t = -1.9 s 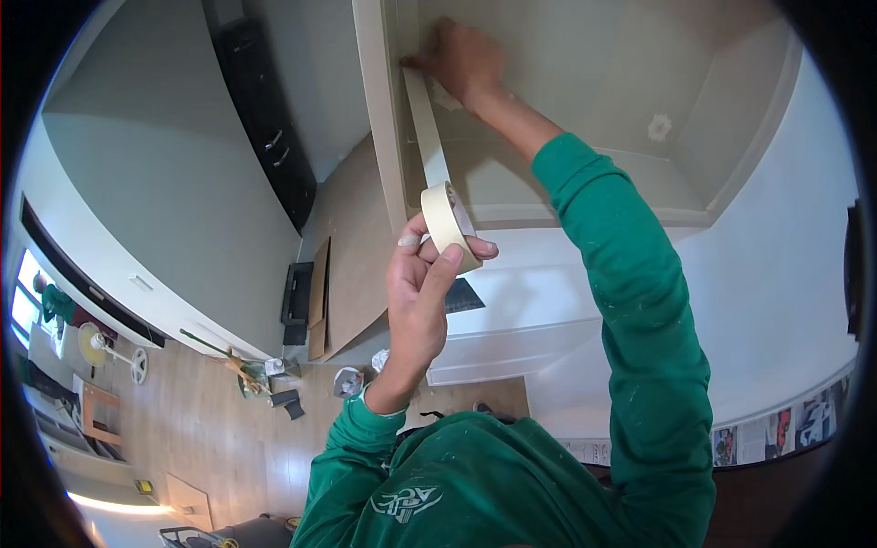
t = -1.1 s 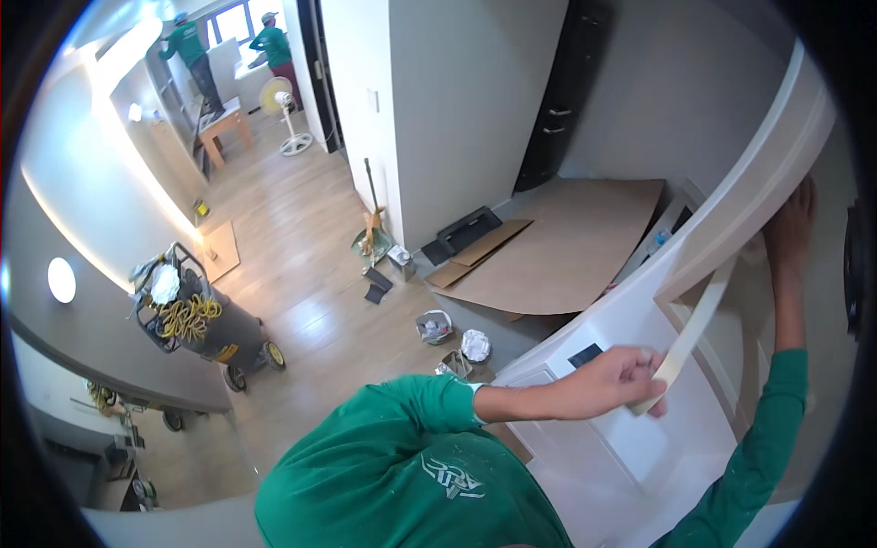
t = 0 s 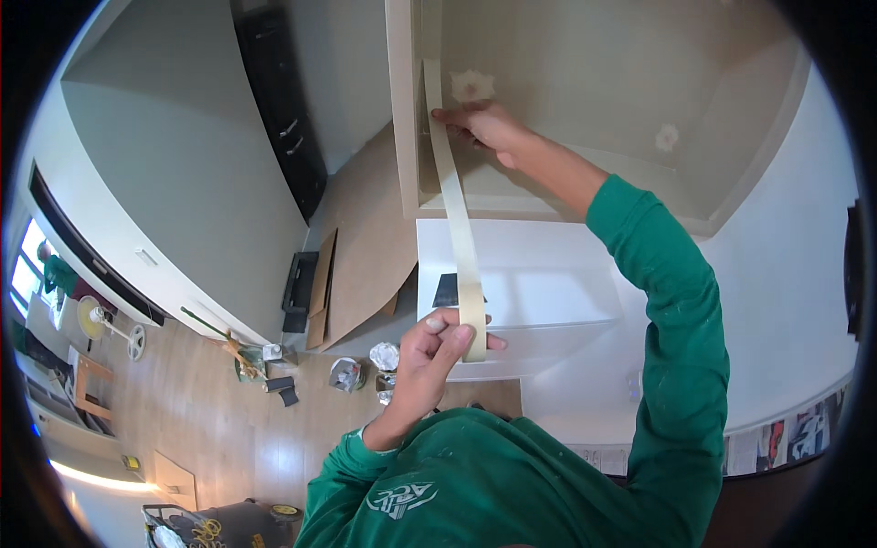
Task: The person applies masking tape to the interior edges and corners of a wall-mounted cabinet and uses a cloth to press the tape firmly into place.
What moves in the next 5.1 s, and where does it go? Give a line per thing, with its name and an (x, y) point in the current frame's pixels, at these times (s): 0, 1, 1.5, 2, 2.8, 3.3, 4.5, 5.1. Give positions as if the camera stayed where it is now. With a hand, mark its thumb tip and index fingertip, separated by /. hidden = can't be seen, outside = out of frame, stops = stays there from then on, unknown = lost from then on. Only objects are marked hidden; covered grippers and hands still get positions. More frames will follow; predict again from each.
roll of masking tape: (473, 322) (512, 242) (501, 236) (492, 235) (488, 260) (513, 252) (588, 202) (545, 142)
left hand: (463, 327)/(480, 324) (464, 258)/(481, 252) (462, 256)/(480, 249) (461, 255)/(481, 246) (465, 254)/(483, 249) (467, 241)/(487, 239) (529, 206)/(537, 196) (557, 174)/(540, 179)
right hand: (435, 115)/(444, 125) (430, 113)/(447, 120) (430, 113)/(446, 120) (429, 114)/(448, 120) (432, 131)/(442, 133) (430, 136)/(447, 135) (441, 133)/(454, 137) (455, 122)/(467, 116)

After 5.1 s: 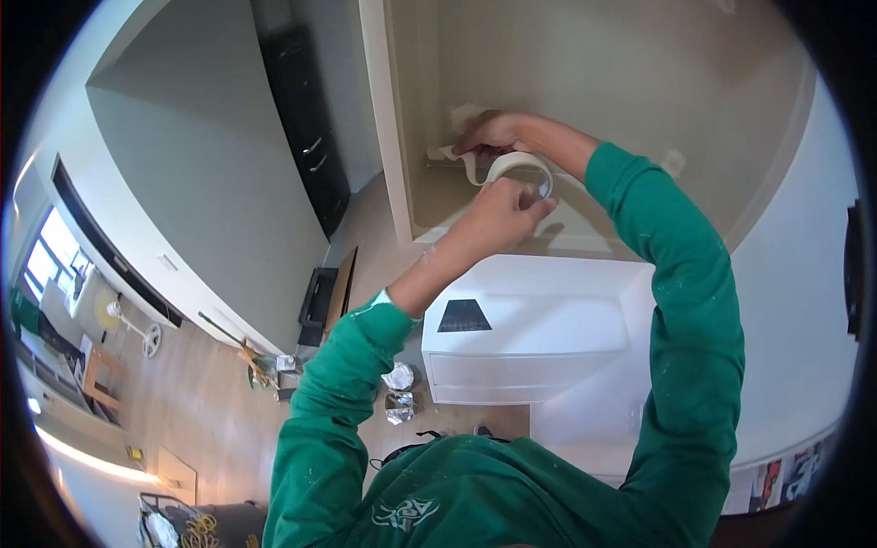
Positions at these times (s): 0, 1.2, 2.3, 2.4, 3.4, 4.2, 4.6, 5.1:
roll of masking tape: (519, 182) (518, 210) stops
left hand: (550, 208)/(535, 212) (443, 136)/(450, 138) (438, 149)/(444, 148) (439, 149)/(444, 147) (450, 138)/(450, 141) (442, 137)/(447, 136) (444, 142)/(446, 145) (494, 169)/(486, 166)
right hand: (452, 155)/(465, 149) (450, 149)/(460, 149) (464, 156)/(458, 149) (465, 157)/(459, 149) (470, 155)/(464, 143) (472, 162)/(465, 146) (501, 169)/(500, 138) (519, 204)/(521, 152)

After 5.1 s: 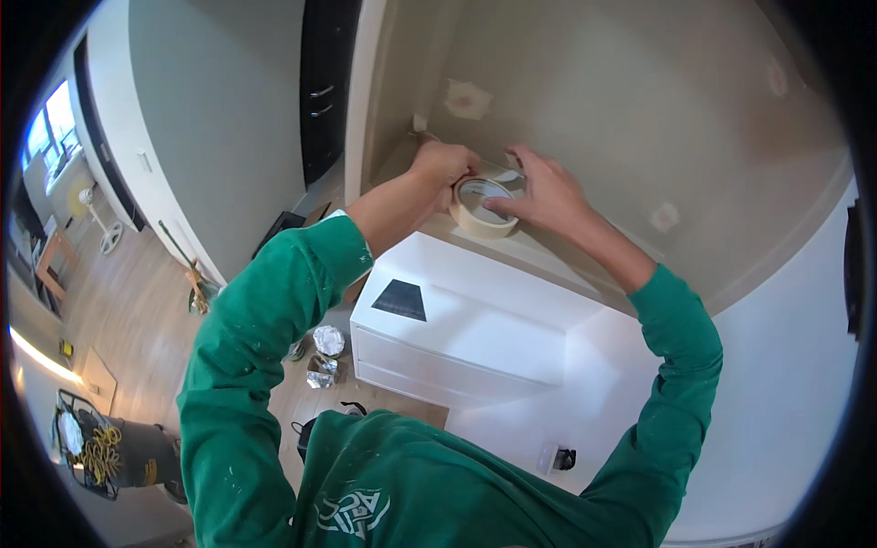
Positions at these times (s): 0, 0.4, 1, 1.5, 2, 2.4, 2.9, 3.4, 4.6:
left hand: (479, 161)/(472, 156) (469, 187)/(467, 177) (472, 175)/(472, 169) (431, 124)/(437, 131) (421, 129)/(429, 138) (422, 132)/(425, 138) (417, 132)/(418, 137) (346, 262)/(404, 247) (293, 272)/(309, 264)
right hand: (491, 204)/(513, 154) (498, 203)/(521, 141) (507, 192)/(545, 149) (468, 135)/(465, 117) (425, 125)/(438, 133) (429, 131)/(433, 140) (424, 139)/(423, 151) (418, 140)/(436, 149) (428, 141)/(443, 141)

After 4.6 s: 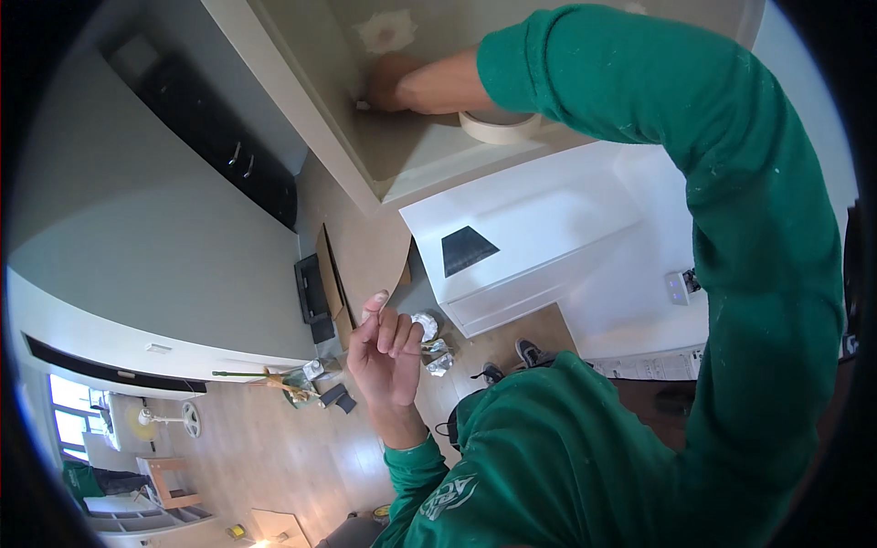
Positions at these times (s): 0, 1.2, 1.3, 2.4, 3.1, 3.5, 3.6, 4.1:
left hand: (372, 318)/(380, 299) (394, 301)/(402, 284) (396, 299)/(404, 284) (373, 346)/(381, 326) (372, 360)/(377, 342) (363, 374)/(369, 355) stops
right hand: (372, 103)/(384, 91) (374, 97)/(377, 84) (381, 94)/(381, 82) (367, 118)/(364, 109) (376, 108)/(374, 106) (377, 114)/(362, 107) (378, 112)/(367, 105) (379, 109)/(368, 102)

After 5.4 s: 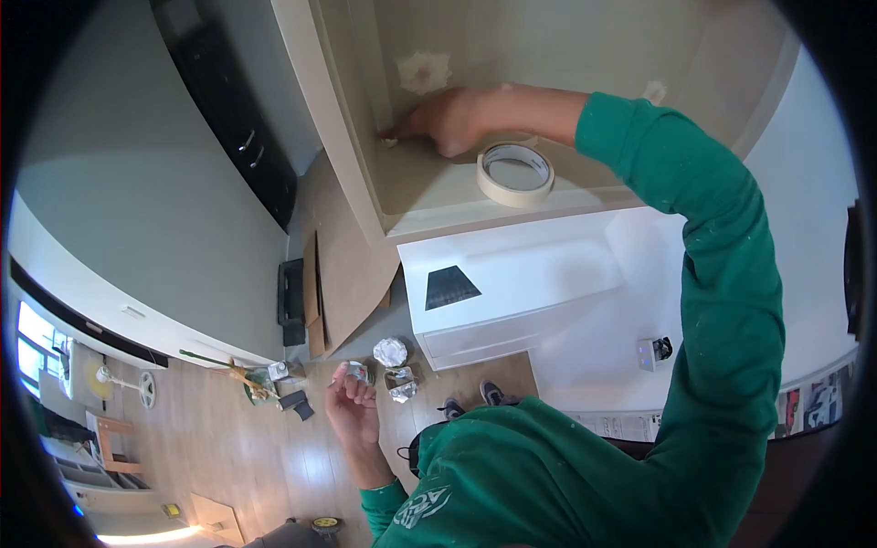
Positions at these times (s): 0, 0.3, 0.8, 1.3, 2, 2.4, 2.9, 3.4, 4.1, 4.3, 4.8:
roll of masking tape: (515, 174) (515, 174) (515, 174) (515, 174) (515, 174) (515, 174) (515, 174) (515, 174) (614, 164) (674, 211) (719, 237)
left hand: (338, 380)/(346, 367) (335, 395)/(343, 380) (333, 383)/(343, 369) (342, 401)/(349, 385) (345, 392)/(350, 378) (347, 389)/(354, 375) (346, 398)/(354, 384) (345, 390)/(353, 378) outside outside (704, 123)/(680, 120)
right hand: (437, 140)/(394, 139) (444, 144)/(401, 140) (431, 147)/(393, 141) (401, 146)/(393, 141) (403, 134)/(398, 133) (403, 137)/(398, 131) (419, 142)/(405, 138) (457, 111)/(445, 93) (619, 213)/(628, 192) (672, 254)/(677, 238) (719, 276)/(721, 254)

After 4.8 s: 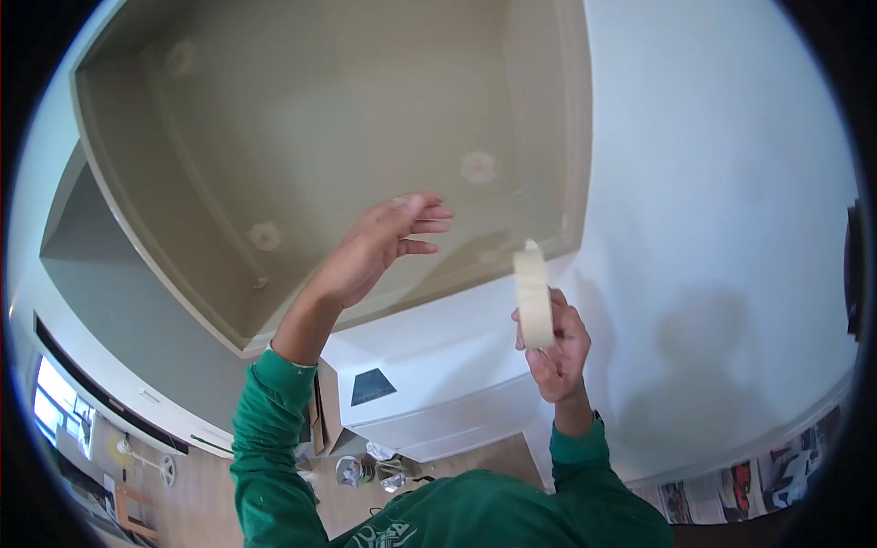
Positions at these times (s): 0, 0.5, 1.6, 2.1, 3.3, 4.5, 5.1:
roll of masking tape: (533, 299) (522, 320) (482, 279) (497, 157) hidden hidden hidden
left hand: (409, 197)/(433, 195) (511, 242)/(529, 253) (495, 141)/(494, 135) (473, 6)/outside outside outside outside
right hand: (529, 349)/(530, 321) (528, 370)/(535, 357) (490, 323)/(523, 287) (505, 209)/(525, 185) (500, 35)/(492, 13) (484, 5)/(479, 4) (485, 3)/(480, 4)

